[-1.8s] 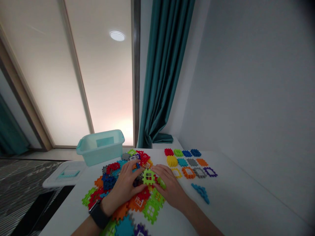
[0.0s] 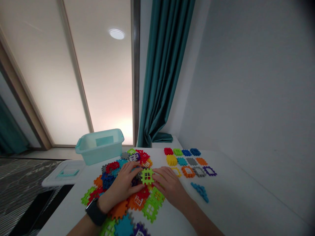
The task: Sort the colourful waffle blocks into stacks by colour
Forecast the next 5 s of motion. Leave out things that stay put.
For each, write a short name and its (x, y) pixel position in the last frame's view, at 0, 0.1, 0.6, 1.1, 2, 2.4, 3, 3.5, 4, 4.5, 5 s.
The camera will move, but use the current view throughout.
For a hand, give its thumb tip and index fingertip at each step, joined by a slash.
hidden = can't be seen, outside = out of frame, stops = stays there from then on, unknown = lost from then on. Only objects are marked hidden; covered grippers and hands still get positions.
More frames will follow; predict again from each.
lime green window waffle block: (147, 176) (147, 176) (150, 182) (150, 182) (147, 177) (147, 176) (149, 176) (152, 173) (165, 162) (176, 152) (179, 150)
left hand: (143, 185)/(144, 172) (144, 185)/(144, 173) (145, 190)/(149, 174) (147, 190)/(148, 177) (144, 186)/(143, 173) (138, 182)/(143, 172) (140, 180)/(145, 171) (146, 179)/(148, 169) (159, 167)/(159, 160) (172, 157)/(172, 152) (175, 152)/(174, 149)
right hand: (154, 182)/(152, 180) (156, 181)/(152, 181) (156, 177)/(157, 183) (155, 177)/(157, 183) (155, 183)/(151, 182) (155, 181)/(150, 180) (158, 180)/(152, 179) (161, 178)/(154, 176) (172, 166)/(167, 163) (183, 157)/(178, 155) (184, 153)/(180, 151)

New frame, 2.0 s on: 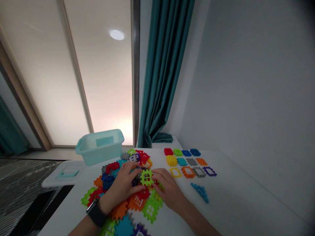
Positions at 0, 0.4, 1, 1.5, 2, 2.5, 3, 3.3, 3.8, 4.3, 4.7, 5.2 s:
lime green window waffle block: (147, 178) (147, 177) (149, 176) (152, 174) (165, 162) (177, 152) stops
left hand: (144, 186)/(143, 173) (138, 182)/(143, 172) (140, 181)/(145, 172) (146, 180)/(148, 170) (159, 168)/(159, 161) (172, 157)/(172, 152) (175, 152)/(174, 149) (175, 154)/(174, 150) (177, 156)/(175, 151) (177, 157)/(174, 151) (177, 158)/(174, 151) (176, 153)/(173, 149)
right hand: (155, 183)/(151, 182) (155, 182)/(150, 180) (158, 181)/(152, 179) (161, 178)/(154, 176) (172, 166)/(167, 164) (183, 157)/(178, 155) (184, 153)/(180, 151) stops

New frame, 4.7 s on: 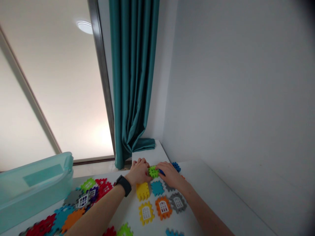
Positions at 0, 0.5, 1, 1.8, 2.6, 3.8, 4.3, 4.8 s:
red window waffle block: (110, 233) (110, 233) (110, 233) (110, 233) (111, 232) outside outside outside
left hand: (152, 181)/(149, 170) (149, 175)/(147, 169) (136, 180)/(135, 174) (109, 210)/(113, 200) outside/(93, 229) outside outside outside
right hand: (160, 175)/(155, 172) (158, 173)/(154, 172) (151, 179)/(146, 177) (130, 211)/(123, 208) outside/(106, 228) outside outside outside

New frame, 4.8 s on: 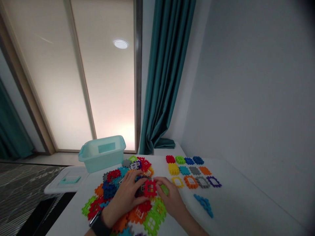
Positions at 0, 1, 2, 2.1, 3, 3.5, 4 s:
left hand: (147, 198)/(148, 181) (144, 190)/(145, 184) (140, 187)/(148, 175) (143, 193)/(148, 175) (146, 197)/(151, 180) (147, 198)/(151, 182) (147, 194)/(149, 185)
right hand: (157, 185)/(153, 181) (155, 193)/(152, 181) (157, 191)/(152, 187) (157, 190)/(152, 186) (157, 183)/(158, 190) (156, 184)/(158, 191) (158, 187)/(156, 189)

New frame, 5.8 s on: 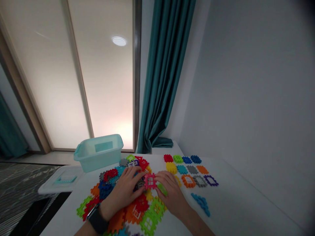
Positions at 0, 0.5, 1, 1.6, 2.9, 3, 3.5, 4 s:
red window waffle block: (151, 181) (158, 174) (166, 163) (169, 155) stops
left hand: (142, 187)/(147, 175) (152, 178)/(154, 172) (160, 167)/(162, 161) (164, 159)/(166, 155) (165, 160)/(166, 157) (164, 161)/(165, 157) (162, 159)/(162, 155) (149, 164)/(151, 161)
right hand: (159, 186)/(153, 181) (166, 179)/(161, 175) (173, 167)/(168, 164) (174, 159)/(169, 156) (174, 161)/(170, 159) (174, 161)/(170, 159) (172, 159)/(167, 158) (164, 165)/(160, 163)

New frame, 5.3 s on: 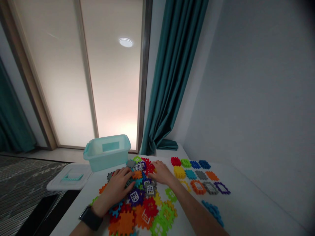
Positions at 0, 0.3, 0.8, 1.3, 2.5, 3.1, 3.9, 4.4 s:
red window waffle block: (151, 168) (151, 167) (152, 170) (149, 185) (152, 187) (152, 188) (147, 185) (149, 190)
left hand: (133, 182)/(135, 178) (134, 183)/(137, 179) (136, 185)/(140, 180) (144, 191)/(145, 185) (145, 187)/(145, 189) (146, 184)/(143, 194) (140, 178)/(140, 182) (145, 187)/(146, 183)
right hand: (149, 174)/(150, 165) (151, 173)/(149, 165) (156, 166)/(152, 165) (155, 187)/(152, 184) (160, 188)/(156, 187) (160, 183)/(160, 188) (153, 198)/(149, 200) (155, 192)/(152, 193)

